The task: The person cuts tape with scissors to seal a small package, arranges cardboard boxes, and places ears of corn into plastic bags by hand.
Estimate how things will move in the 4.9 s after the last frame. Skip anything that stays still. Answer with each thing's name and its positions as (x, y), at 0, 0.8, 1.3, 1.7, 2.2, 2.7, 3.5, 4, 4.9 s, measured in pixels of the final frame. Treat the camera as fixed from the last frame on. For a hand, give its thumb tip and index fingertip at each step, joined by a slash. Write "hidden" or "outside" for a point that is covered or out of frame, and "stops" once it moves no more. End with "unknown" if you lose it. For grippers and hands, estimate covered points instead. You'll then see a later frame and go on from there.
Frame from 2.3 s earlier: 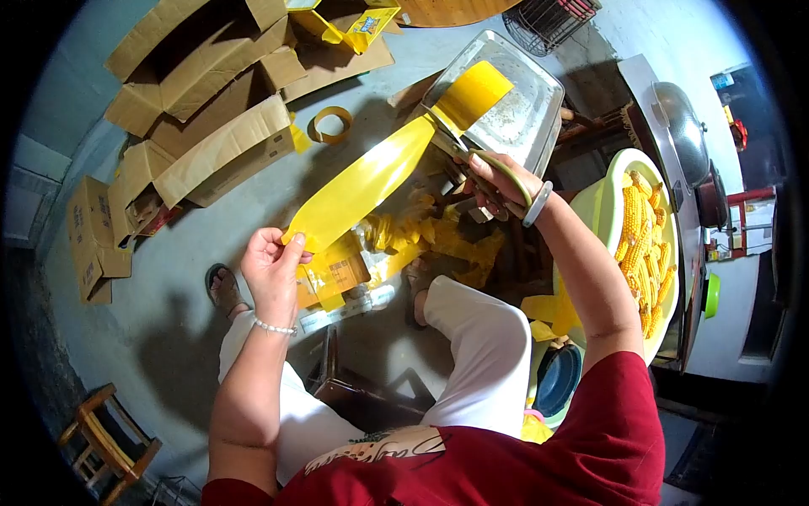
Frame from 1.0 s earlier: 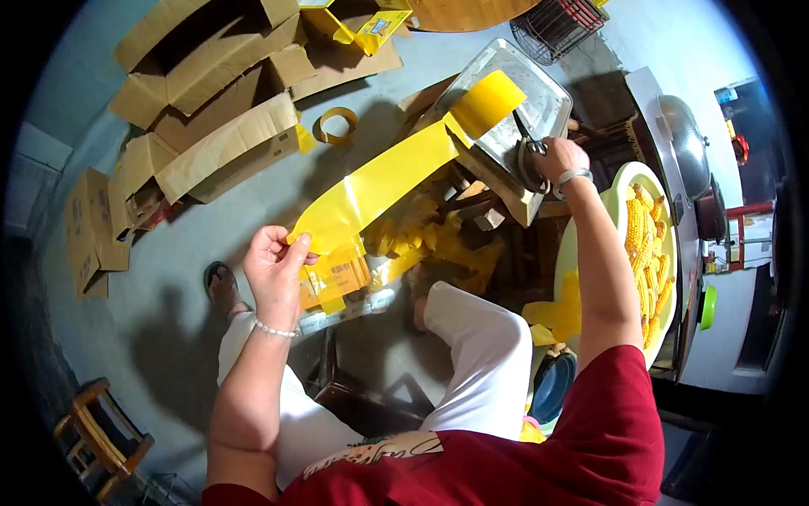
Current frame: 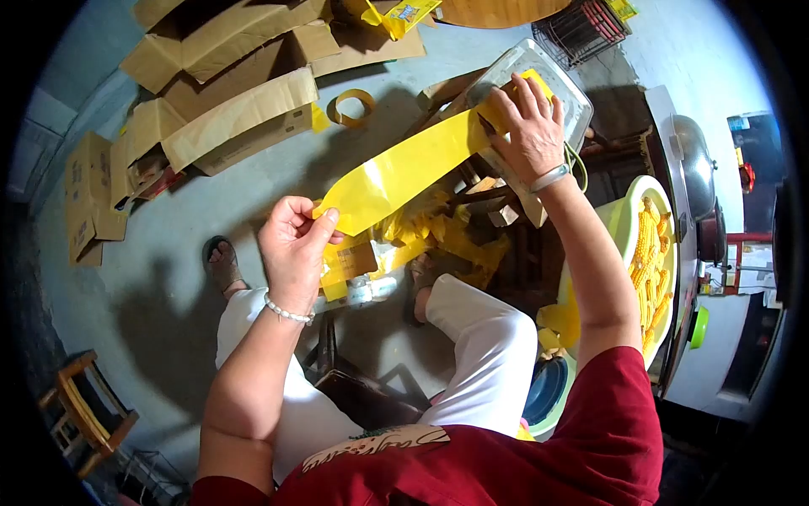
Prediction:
strip of yellow tape: (399, 173) (400, 171) (404, 172) (395, 178) (371, 220) (364, 253) (347, 262) (367, 268) (322, 241)
left hand: (332, 212)/(321, 209) (332, 211)/(321, 208) (332, 209)/(320, 209) (324, 212)/(314, 209) (303, 242)/(292, 240) (299, 273)/(294, 261) (294, 281)/(291, 273) (334, 308)/(331, 305) (335, 295)/(334, 297)
right hand: (494, 133)/(496, 92) (502, 127)/(501, 92) (505, 121)/(499, 97) (515, 123)/(508, 105) (453, 193)/(445, 195) (440, 219)/(434, 221) (413, 234)/(412, 236) (406, 219)/(405, 220) (314, 198)/(312, 194)

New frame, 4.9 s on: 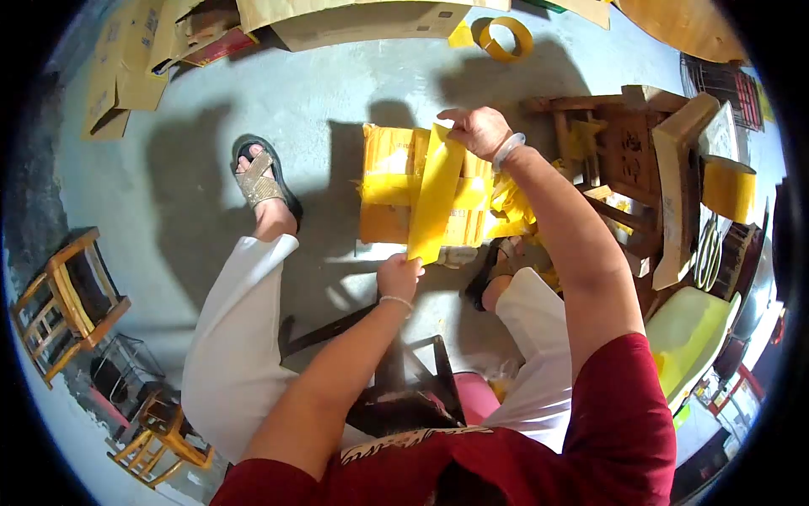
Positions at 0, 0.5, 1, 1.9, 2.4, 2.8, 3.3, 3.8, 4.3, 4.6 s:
left hand: (418, 260)/(415, 259) (420, 253)/(416, 255) (418, 251)/(416, 254) (422, 245)/(416, 241) (415, 237)/(406, 235) (436, 248)/(434, 261) (409, 151)/(414, 154) (444, 154)/(449, 135) (426, 143)/(429, 121) (422, 148)/(422, 134)
right hand: (450, 134)/(446, 127) (437, 126)/(438, 123) (434, 126)/(433, 123) (443, 118)/(436, 111) (428, 145)/(417, 130) (470, 131)/(465, 116) (473, 166)/(463, 160) (484, 144)/(479, 123) (450, 148)/(446, 126) (444, 155)/(442, 146)

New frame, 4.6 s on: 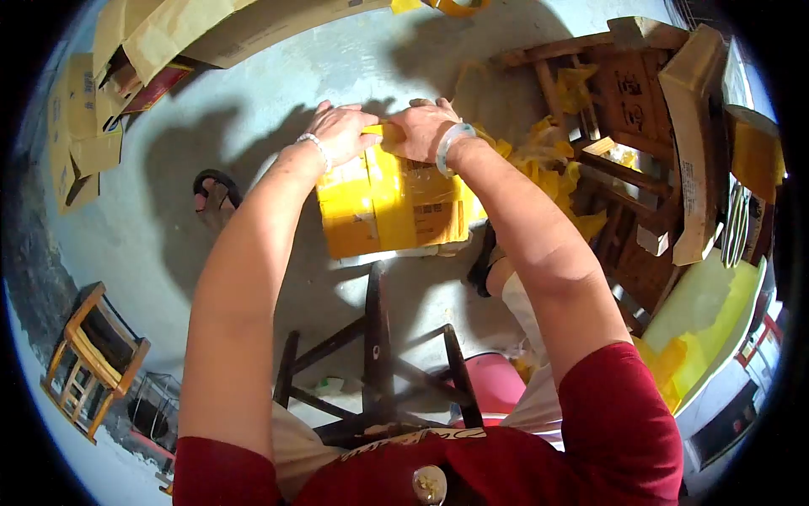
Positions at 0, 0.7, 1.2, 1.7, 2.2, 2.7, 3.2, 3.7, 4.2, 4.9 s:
left hand: (374, 142)/(373, 124) (377, 184)/(378, 179) (311, 178)/(301, 171) (318, 194)/(314, 186) (332, 188)/(322, 174) (330, 184)/(325, 175) (340, 130)/(335, 103) (407, 128)/(380, 124) (325, 188)/(295, 155) (328, 204)/(332, 197)
right hand: (400, 145)/(398, 133) (413, 190)/(404, 184) (459, 191)/(475, 170) (434, 202)/(458, 163) (447, 180)/(467, 155) (455, 174)/(458, 153) (453, 172)/(457, 153) (452, 175)/(456, 154) (455, 173)/(458, 156) (449, 166)/(446, 160)

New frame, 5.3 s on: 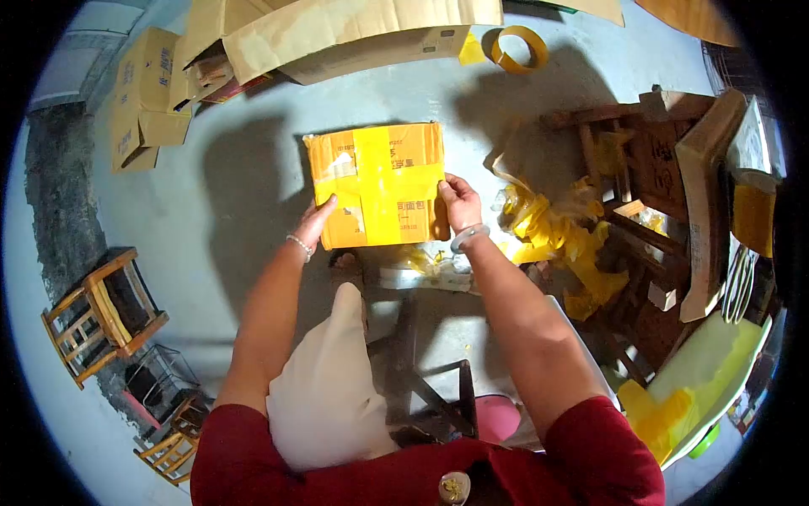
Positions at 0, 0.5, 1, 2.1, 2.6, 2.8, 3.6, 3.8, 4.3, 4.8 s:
left hand: (331, 197)/(331, 192) (396, 215)/(388, 174) (397, 275)/(401, 253) (380, 243)/(377, 232) (388, 255)/(392, 263) (386, 239)/(393, 245) (385, 240)/(392, 243) (386, 236)/(393, 237) (318, 214)/(308, 196) (331, 173)/(316, 143)
right hand: (443, 183)/(442, 178) (473, 189)/(479, 172) (376, 175)/(369, 124) (400, 263)/(388, 243) (404, 247)/(396, 236) (417, 197)/(412, 187) (481, 170)/(473, 159) (454, 160)/(444, 153) (459, 183)/(468, 167) (448, 178)/(449, 168)

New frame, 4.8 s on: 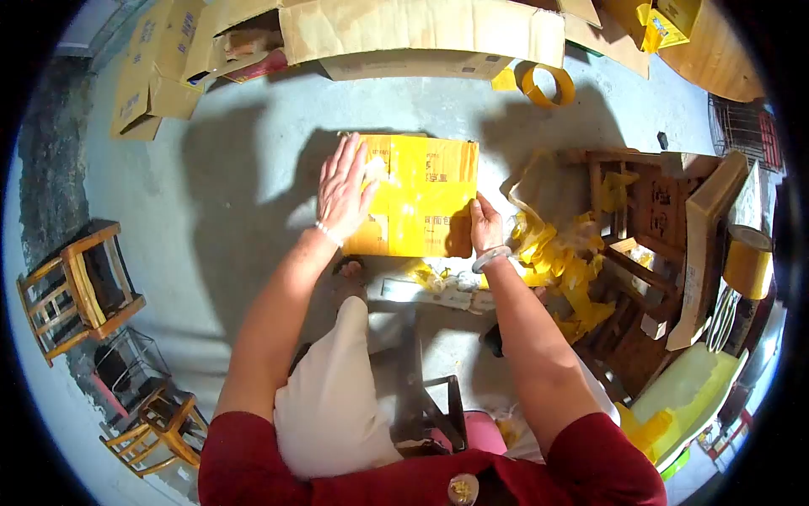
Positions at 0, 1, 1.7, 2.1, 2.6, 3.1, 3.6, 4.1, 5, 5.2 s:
small yellow-taped cardboard box: (408, 195) (409, 196) (416, 199) (409, 196) (407, 194) (409, 196) (408, 195) (343, 206) (247, 367) (248, 382)
left hand: (367, 178)/(357, 144) (353, 144)/(353, 131) (445, 143)/(423, 137) (345, 177)/(318, 154) (363, 190)/(333, 159) (396, 239)/(398, 207) (362, 185)/(346, 173) (293, 201)/(300, 199) (242, 359)/(240, 359) (226, 325)/(212, 322)
right hand: (477, 200)/(476, 190) (467, 155)/(467, 137) (475, 221)/(494, 200) (480, 202)/(490, 187) (454, 211)/(458, 180) (438, 209)/(433, 180) (471, 224)/(486, 202) (397, 251)/(409, 217) (480, 263)/(478, 250) (465, 256)/(462, 243)

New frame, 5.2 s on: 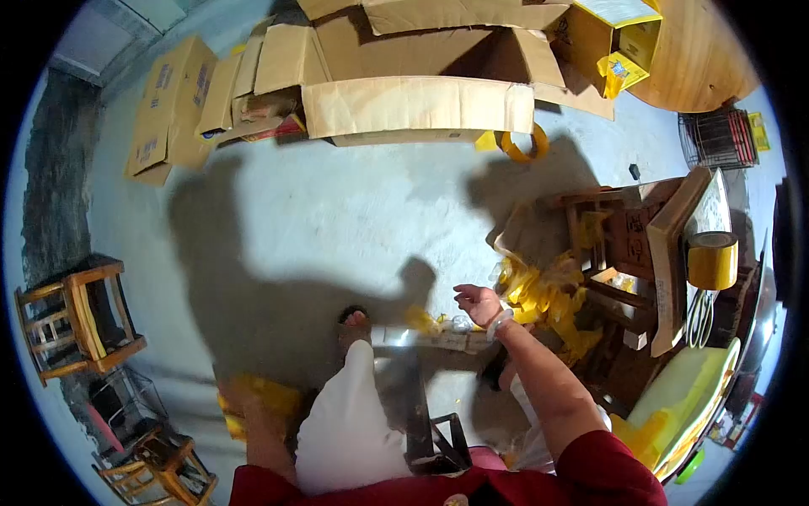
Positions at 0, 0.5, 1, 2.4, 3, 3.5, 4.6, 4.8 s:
long open cardboard box: (417, 91) (425, 84) (418, 119) (338, 199) (315, 262) (309, 271) (271, 272) (293, 293)
large brown cardboard box with tape scrap: (436, 13) (436, 13) (436, 13) (425, 27) (402, 57) stops
yellow printed carton: (613, 40) (613, 40) (613, 40) (628, 92) (594, 110) (595, 191) stops
left hand: (241, 368)/(226, 364) (395, 108)/(393, 67) (408, 170)/(409, 154) (295, 279)/(302, 270) (291, 357)/(294, 344) (278, 369)/(280, 357) (194, 346)/(192, 344) (224, 344)/(222, 337)
right hand: (459, 300)/(455, 289) (478, 310)/(467, 297) (523, 379)/(513, 363) (535, 338)/(532, 317) (567, 214)/(553, 207) (488, 306)/(483, 293) (601, 317)/(593, 320) (583, 339)/(583, 332)

